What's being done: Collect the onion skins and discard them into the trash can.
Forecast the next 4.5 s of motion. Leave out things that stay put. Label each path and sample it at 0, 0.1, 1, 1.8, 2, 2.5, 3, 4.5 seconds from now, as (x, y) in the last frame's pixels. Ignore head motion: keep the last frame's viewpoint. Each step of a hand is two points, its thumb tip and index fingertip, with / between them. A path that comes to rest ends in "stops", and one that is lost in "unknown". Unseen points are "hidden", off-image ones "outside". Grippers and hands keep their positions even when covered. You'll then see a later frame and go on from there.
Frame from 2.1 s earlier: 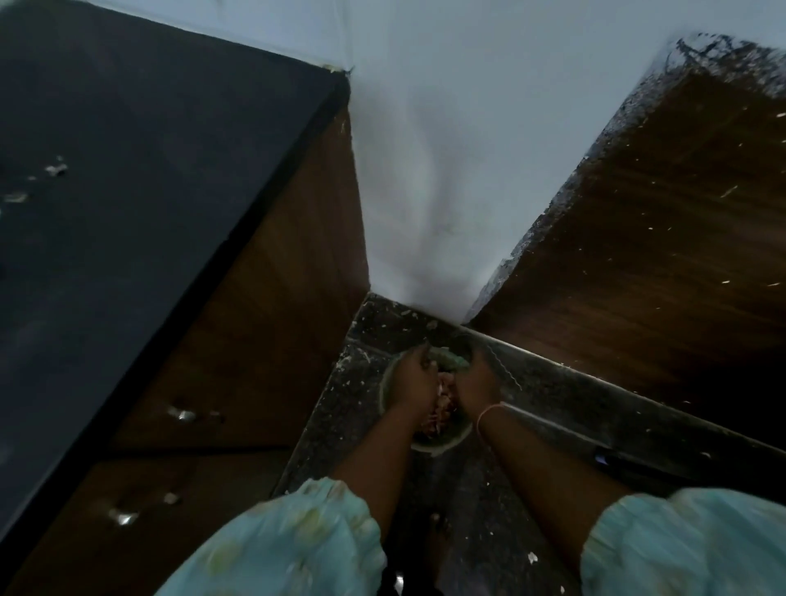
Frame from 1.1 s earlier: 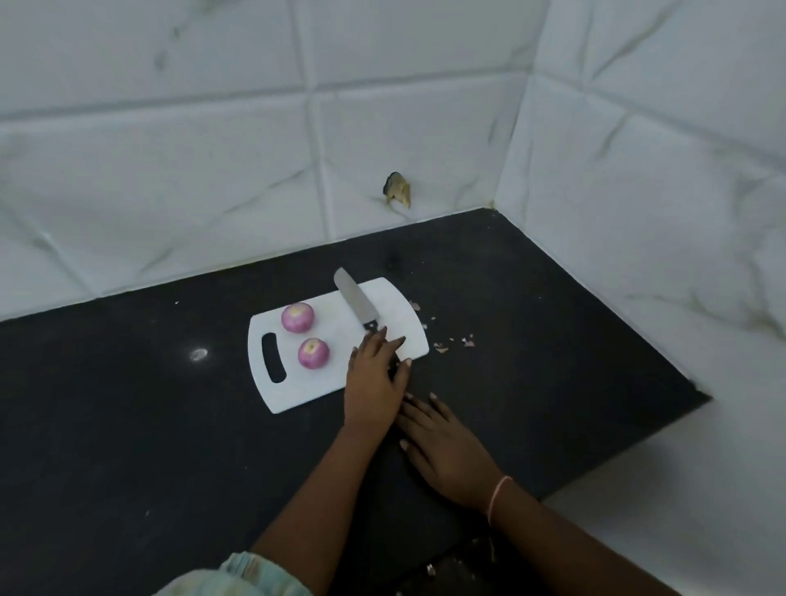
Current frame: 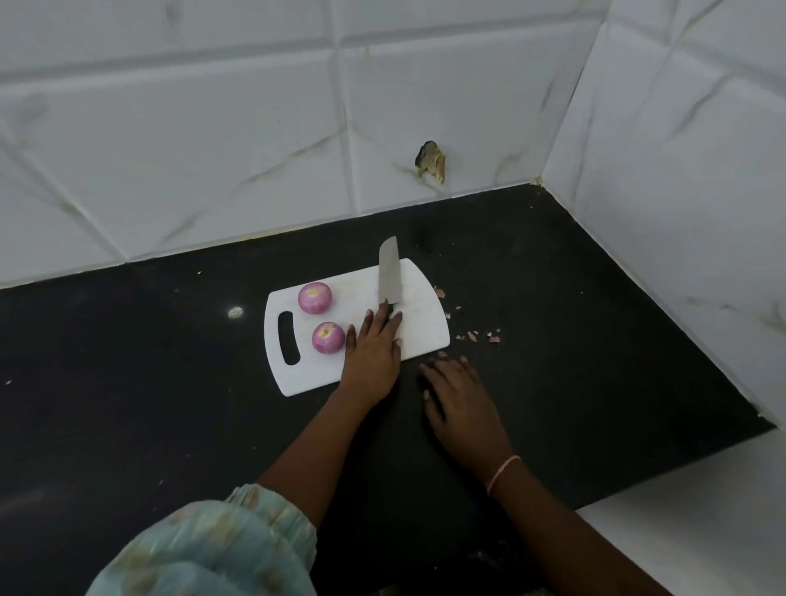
black-handled kitchen knife: (388, 304) (388, 303) (374, 302) stops
left hand: (395, 337)/(398, 308) (393, 337)/(394, 306) (388, 336)/(388, 303) (437, 315)/(423, 287) (437, 315)/(421, 287) (438, 319)/(424, 291) (436, 319)/(426, 289) (425, 326)/(432, 290)
right hand: (429, 392)/(424, 367) (406, 413)/(393, 386) (484, 371)/(532, 337) (445, 298)/(434, 285) (461, 321)/(449, 314) (478, 326)/(484, 292) (496, 322)/(501, 286) (528, 282)/(502, 272)

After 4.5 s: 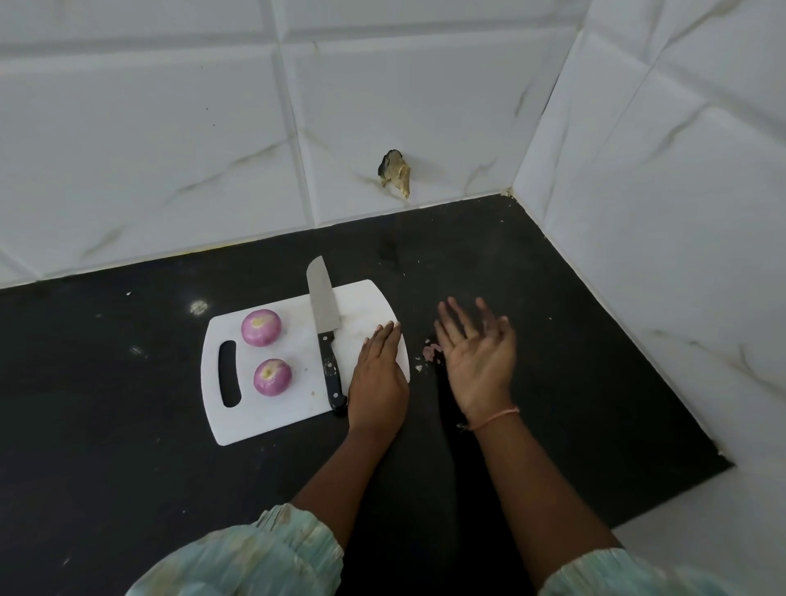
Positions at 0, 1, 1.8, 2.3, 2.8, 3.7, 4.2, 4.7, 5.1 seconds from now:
bunch of onion skin scraps: (429, 354) hidden (421, 346) (413, 352) (390, 360) stops
left hand: (385, 361)/(393, 320) (384, 365)/(393, 323) (388, 321)/(418, 314) (401, 312)/(430, 307) (384, 320)/(404, 311) (378, 324)/(410, 313) stops
right hand: (495, 316)/(468, 304) (419, 373)/(415, 347) (427, 344)/(413, 337) (425, 328)/(401, 312) (437, 353)/(432, 326) (436, 405)/(419, 378) (436, 392)/(430, 384) (405, 346)/(392, 328) (423, 335)/(416, 317)

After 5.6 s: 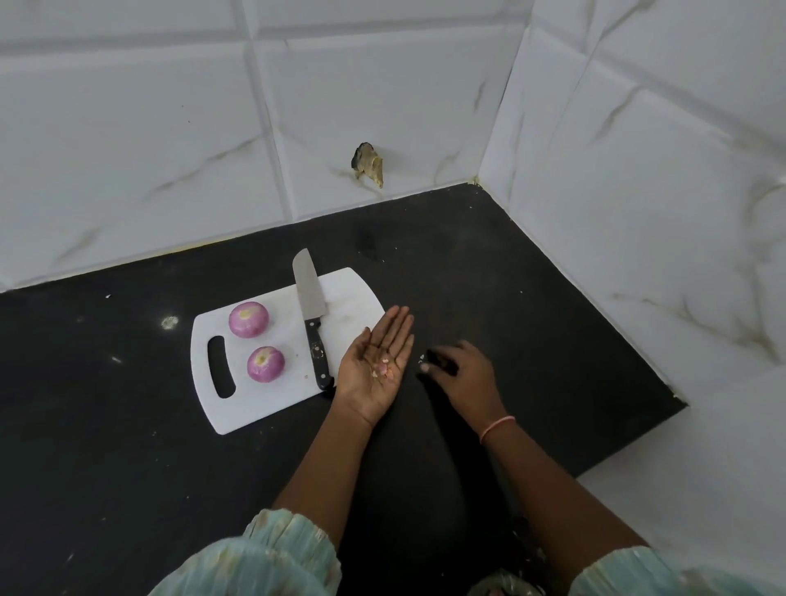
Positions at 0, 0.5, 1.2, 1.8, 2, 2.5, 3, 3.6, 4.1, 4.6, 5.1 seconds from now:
black-handled kitchen knife: (313, 320) (313, 320) (313, 320) (313, 320) (313, 320) (313, 320) (313, 320) (360, 315) (345, 307) (353, 310) (353, 310)
bunch of onion skin scraps: (381, 367) (348, 389) (359, 398) (276, 364) (250, 373) (251, 403) (264, 418) (221, 397) stops
left hand: (377, 331)/(401, 313) (343, 346)/(375, 329) (357, 355)/(389, 343) (265, 327)/(293, 301) (237, 335)/(265, 307) (246, 357)/(276, 331) (264, 368)/(300, 345) (207, 366)/(229, 335) (196, 359)/(214, 326) (197, 366)/(218, 335) (201, 356)/(228, 326)
right hand: (424, 369)/(431, 352) (425, 352)/(424, 356) (376, 365)/(367, 359) (416, 349)/(415, 344) (419, 341)/(417, 345) (362, 360)/(360, 360) (334, 328)/(330, 326) (379, 337)/(379, 333) (334, 333)/(336, 316) (277, 325)/(276, 327) (281, 326)/(282, 326)

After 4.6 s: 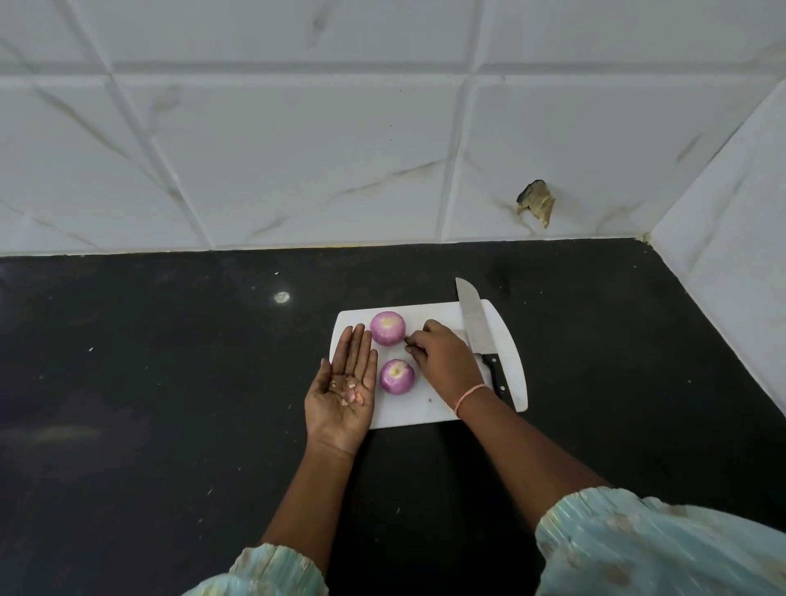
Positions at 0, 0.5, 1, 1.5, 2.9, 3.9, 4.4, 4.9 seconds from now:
black-handled kitchen knife: (486, 350) (486, 350) (486, 350) (486, 350) (486, 350) (486, 350) (486, 350) (464, 361)
bunch of onion skin scraps: (350, 393) (360, 394) (452, 440) outside outside outside hidden hidden
left hand: (338, 359)/(363, 336) (348, 353)/(376, 331) (438, 370)/(479, 351) (678, 561)/(765, 582) outside outside (408, 392)/(360, 349) (406, 384)/(388, 366)
right hand: (413, 341)/(409, 342) (422, 345)/(422, 345) (465, 387)/(460, 385) outside/(767, 570) outside outside (502, 405)/(513, 383) (466, 389)/(474, 369)

